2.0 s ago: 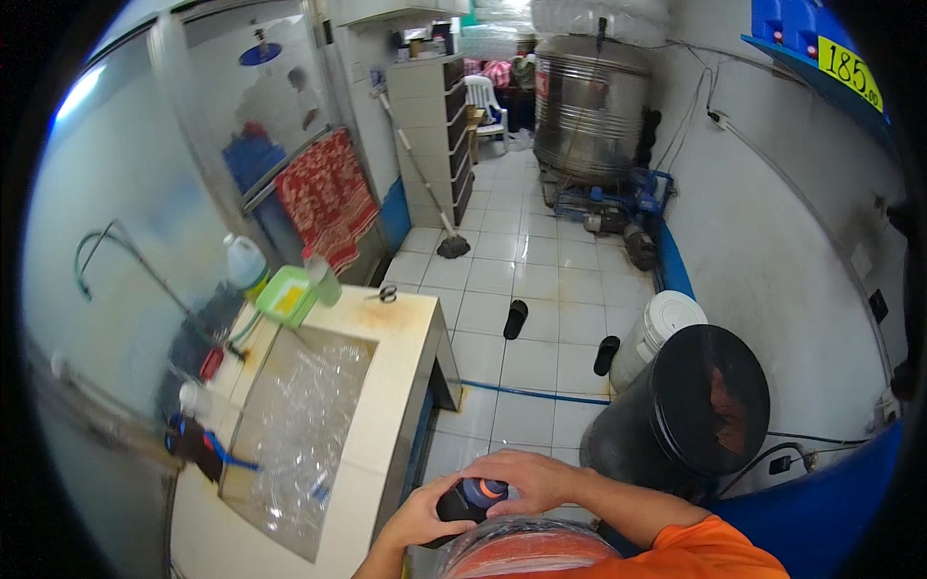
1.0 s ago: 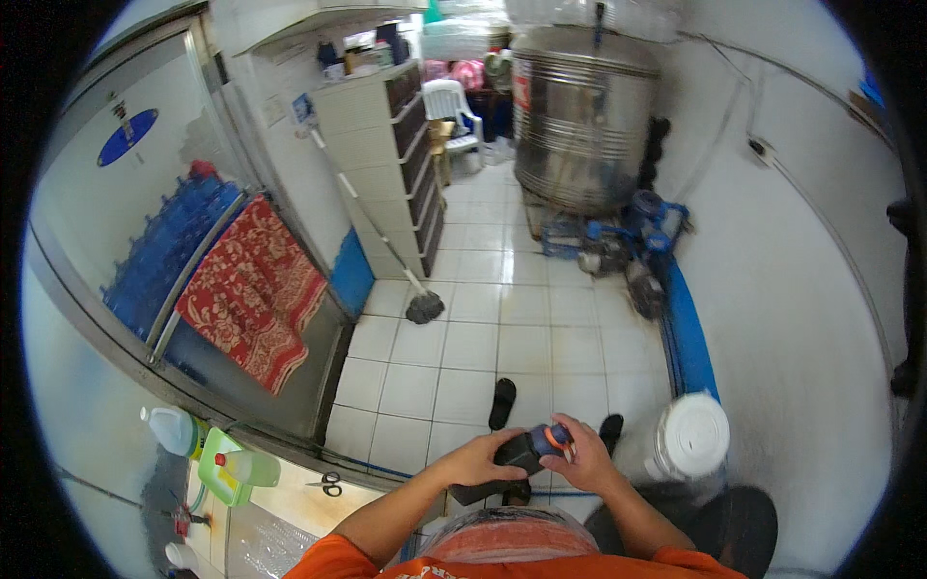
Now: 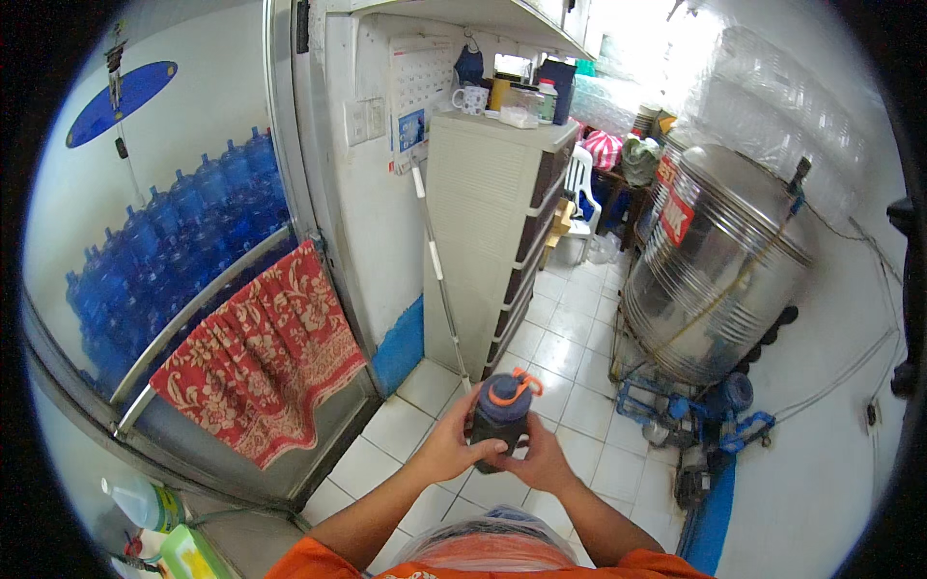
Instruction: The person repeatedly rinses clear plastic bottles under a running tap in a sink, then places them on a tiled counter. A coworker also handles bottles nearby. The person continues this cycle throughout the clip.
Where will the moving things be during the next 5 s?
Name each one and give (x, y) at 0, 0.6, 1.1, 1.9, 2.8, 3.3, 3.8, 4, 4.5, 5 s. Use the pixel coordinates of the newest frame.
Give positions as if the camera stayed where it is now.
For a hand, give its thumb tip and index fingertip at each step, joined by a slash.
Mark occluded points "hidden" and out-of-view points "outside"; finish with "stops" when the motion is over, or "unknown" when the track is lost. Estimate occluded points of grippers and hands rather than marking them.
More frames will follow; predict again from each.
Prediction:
dark drinking bottle with orange loop: (498, 420) (481, 92) (484, 91) stops
red floral towel: (264, 362) (264, 362) (264, 362) (263, 381) (238, 373) hidden hidden hidden (304, 307) (304, 307)
left hand: (499, 444)/(478, 388) (333, 523)/(334, 528) (195, 431)/(189, 444) (286, 411)/(300, 408) (277, 432)/(280, 431) unknown
right hand: (489, 459)/(509, 417) (475, 96)/(496, 82) (482, 134)/(491, 123) (279, 436)/(278, 440) (270, 398)/(267, 396) (301, 473)/(307, 476) (401, 532)/(401, 532) (445, 555)/(443, 556) outside (666, 558)/(655, 557)

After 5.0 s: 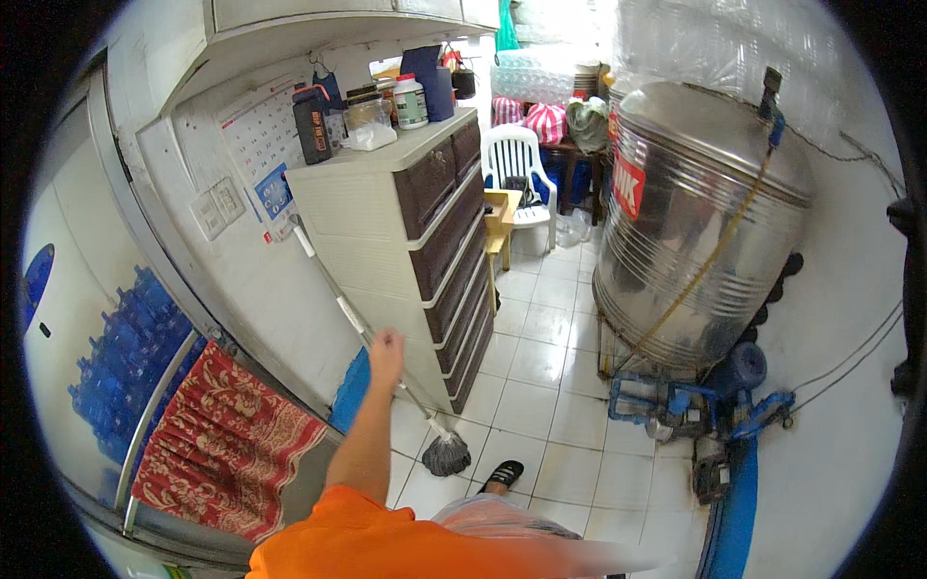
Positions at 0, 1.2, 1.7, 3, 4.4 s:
blue cloth face mask: (329, 90) (316, 92) (308, 94) (275, 238) hidden
left hand: (400, 335)/(395, 331) (337, 71)/(320, 73) (331, 72)/(311, 71) (268, 131)/(253, 130) unknown
right hand: outside (592, 390)/(590, 397) (556, 313)/(555, 319) (492, 285)/(486, 292) unknown

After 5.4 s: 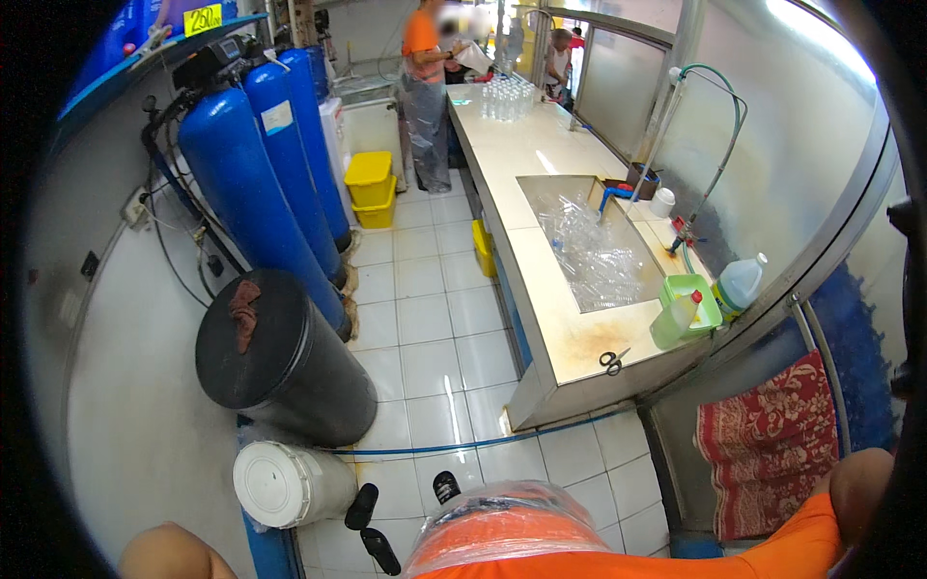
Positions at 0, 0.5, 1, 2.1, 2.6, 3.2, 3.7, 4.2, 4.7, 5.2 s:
clear plastic bottle: hidden hidden hidden hidden (577, 242) (645, 204) (538, 216) (525, 198) (519, 119) (520, 125)
clear plastic bottle: hidden hidden hidden hidden hidden hidden hidden (590, 269) (643, 193) (551, 196)

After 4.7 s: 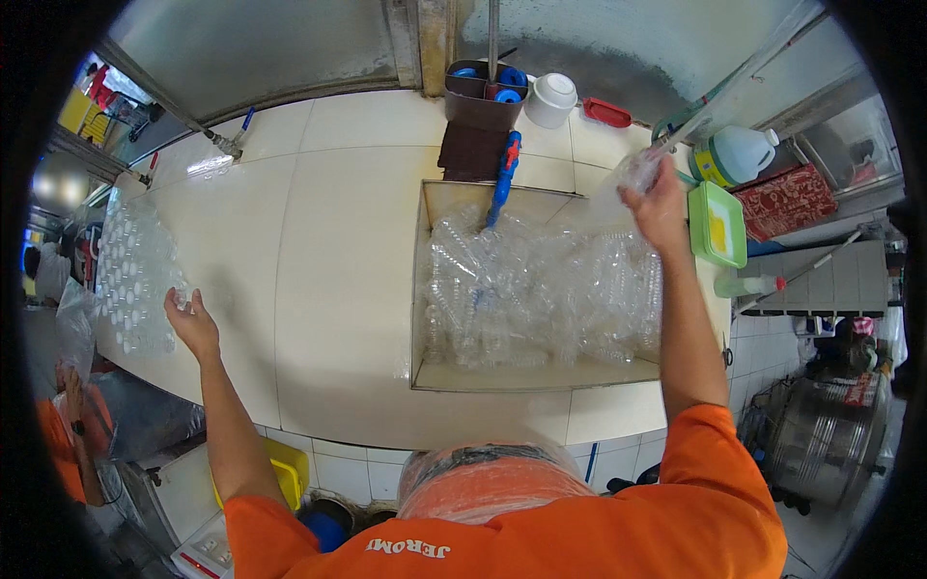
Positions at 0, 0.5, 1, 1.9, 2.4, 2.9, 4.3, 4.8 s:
clear plastic bottle: (626, 185) (470, 330) (452, 393) (213, 349) (219, 332) stops
clear plastic bottle: hidden hidden (546, 264) (557, 291) (464, 383) (438, 402) (243, 371) (243, 371)
clear plastic bottle: hidden hidden hidden hidden hidden (534, 267) (434, 407) (260, 314)
clear plastic bottle: hidden hidden hidden hidden hidden hidden (547, 265) (620, 182)
left hand: (194, 289)/(171, 288) (430, 322)/(431, 308) (431, 340)/(450, 346) (207, 340)/(183, 351) (450, 347)/(457, 337) (415, 353)/(455, 345) (423, 360)/(443, 354) (255, 311)/(223, 289)
right hand: (629, 189)/(650, 157) (526, 288)/(526, 253) (536, 268)/(556, 242) (580, 260)/(568, 269) (512, 264)/(498, 276) (531, 243)/(533, 241) (540, 288)/(540, 268) (647, 160)/(654, 153)

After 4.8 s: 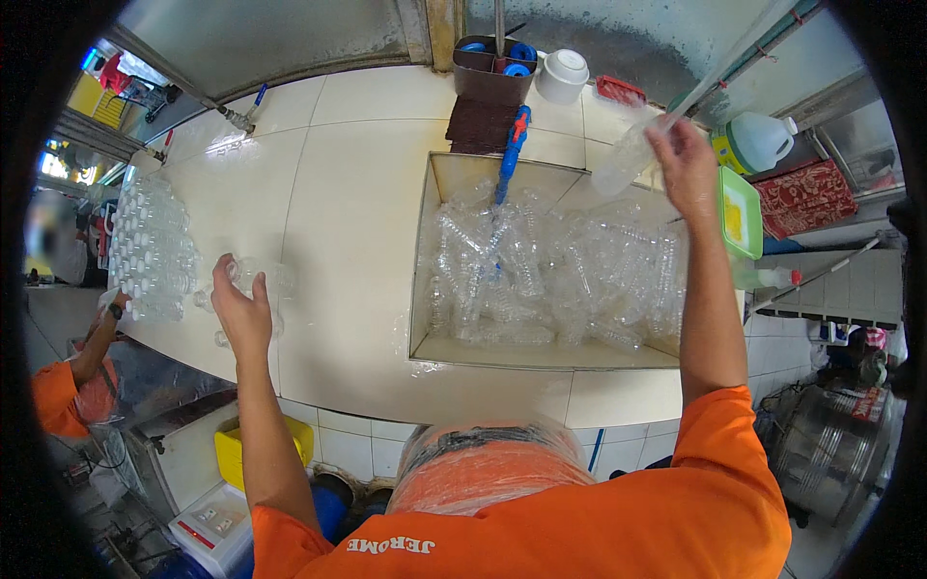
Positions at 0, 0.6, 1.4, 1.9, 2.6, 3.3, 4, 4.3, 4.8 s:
clear plastic bottle: (629, 156) (466, 373) (283, 303) (278, 309) stops
clear plastic bottle: hidden hidden (633, 160) (442, 356) (406, 360) (287, 271) stops
clear plastic bottle: hidden hidden hidden hidden (595, 217) (486, 304) (398, 371) (309, 290) (309, 297)
clear plastic bottle: hidden hidden hidden hidden hidden hidden (555, 238) (626, 172) (433, 339)
left hand: (258, 276)/(228, 253) (464, 321)/(469, 316) (280, 308)/(253, 293) (435, 309)/(437, 295) (374, 313)/(379, 293) (422, 297)/(413, 276) (373, 336)/(373, 315) (310, 307)/(283, 275) (414, 316)/(434, 312)
right hand: (656, 134)/(664, 128) (525, 236)/(524, 241) (635, 159)/(657, 132) (507, 279)/(503, 276) (581, 225)/(610, 194) (523, 266)/(510, 249) (561, 224)/(586, 204) (630, 175)/(652, 136) (485, 288)/(478, 280)

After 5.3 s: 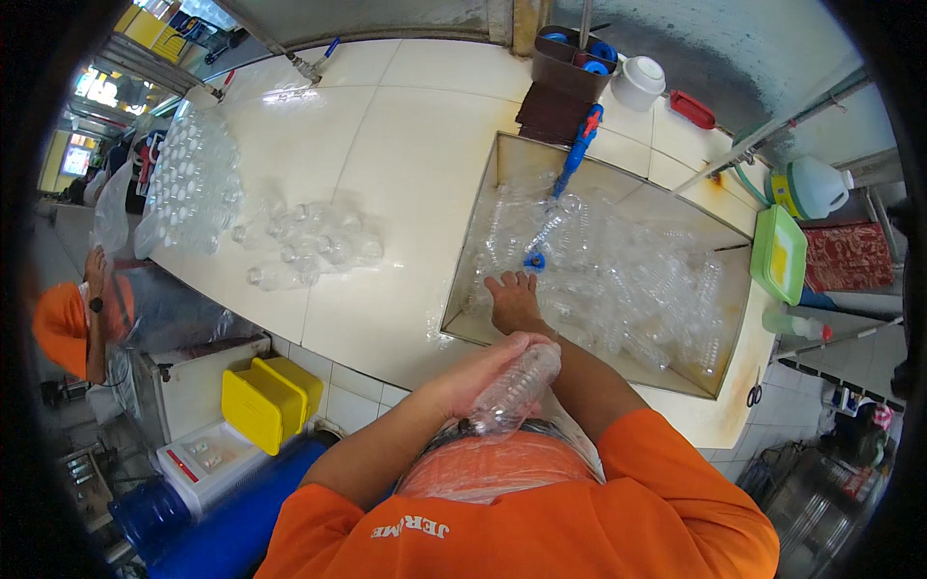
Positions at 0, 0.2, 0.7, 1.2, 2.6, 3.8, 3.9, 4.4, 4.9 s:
clear plastic bottle: (516, 386) (494, 398) (334, 291) stops
clear plastic bottle: hidden (535, 267) (704, 181) (489, 341) hidden hidden hidden hidden hidden
clear plastic bottle: hidden hidden hidden hidden (534, 303) (365, 185) (366, 191) (357, 190) (357, 190)
clear plastic bottle: hidden hidden hidden hidden hidden (714, 176) (659, 198) (490, 338) (463, 339)
left hand: (524, 336)/(550, 343) (513, 350)/(536, 358) (338, 302)/(300, 272) (492, 297)/(481, 274) (478, 275)/(479, 257) (363, 181)/(353, 143) (354, 196)/(346, 161) (500, 287)/(510, 294) (467, 289)/(488, 290)
right hand: (501, 303)/(490, 281) (525, 276)/(541, 244) (707, 177)/(730, 158) (577, 253)/(564, 254) (577, 279)/(564, 260) (726, 155)/(734, 155) (675, 181)/(681, 189) (620, 216)/(629, 208) (612, 250)/(607, 218)

